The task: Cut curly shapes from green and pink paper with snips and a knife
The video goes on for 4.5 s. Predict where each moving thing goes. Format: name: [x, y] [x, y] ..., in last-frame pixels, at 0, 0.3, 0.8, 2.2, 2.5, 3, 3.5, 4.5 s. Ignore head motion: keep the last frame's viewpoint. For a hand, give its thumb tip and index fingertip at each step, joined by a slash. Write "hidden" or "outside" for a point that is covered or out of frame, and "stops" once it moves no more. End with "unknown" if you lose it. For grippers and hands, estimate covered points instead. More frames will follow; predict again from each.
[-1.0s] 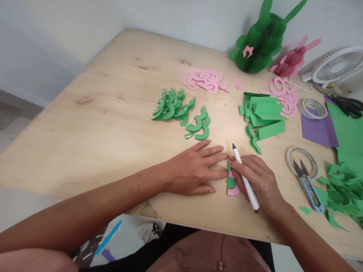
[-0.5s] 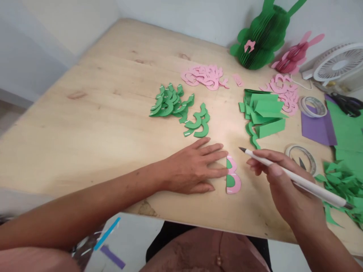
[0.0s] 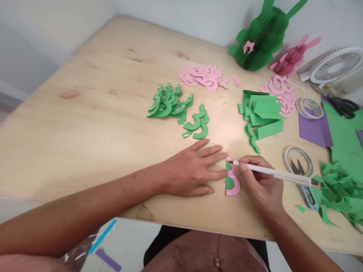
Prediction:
white pen-style craft knife: [271, 172] [269, 173] [267, 175] [268, 180] [267, 180] [271, 179] [267, 178] [269, 180]

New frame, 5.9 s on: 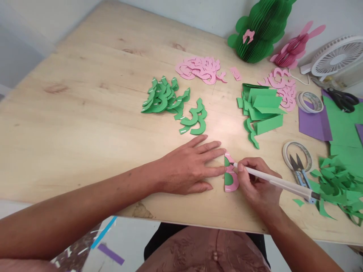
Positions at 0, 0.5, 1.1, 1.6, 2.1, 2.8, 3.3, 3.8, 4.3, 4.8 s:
white pen-style craft knife: [272, 179] [273, 180] [265, 186] [264, 187] [264, 187] [270, 172] stops
right hand: [240, 165]/[239, 170] [240, 167]/[240, 171] [238, 167]/[233, 161] [237, 167]/[233, 161] [238, 167]/[234, 162] [240, 163]/[238, 171] stops

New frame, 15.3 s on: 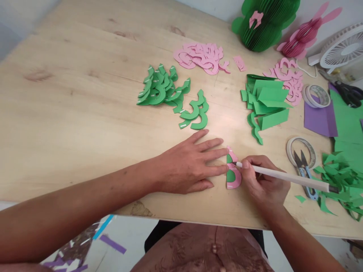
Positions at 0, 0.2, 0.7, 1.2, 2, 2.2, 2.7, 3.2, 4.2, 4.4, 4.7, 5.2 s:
white pen-style craft knife: [282, 176] [281, 176] [290, 171] [281, 169] [277, 171] [276, 171] [279, 171] [277, 172] [277, 171] [280, 171] [278, 172] [282, 174]

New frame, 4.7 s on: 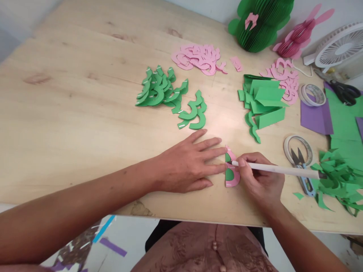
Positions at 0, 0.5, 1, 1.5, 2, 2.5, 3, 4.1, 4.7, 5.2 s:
white pen-style craft knife: [275, 169] [279, 171] [286, 177] [262, 213] [258, 217] [295, 183] [274, 174] [274, 172] [273, 172] [278, 172]
right hand: [240, 160]/[238, 167] [244, 160]/[241, 167] [246, 160]/[242, 158] [241, 183]/[235, 173] [240, 185]/[235, 175] [254, 167]/[248, 163] [243, 162]/[241, 169] [241, 161]/[240, 168] [241, 162]/[240, 169] [245, 162]/[244, 168]

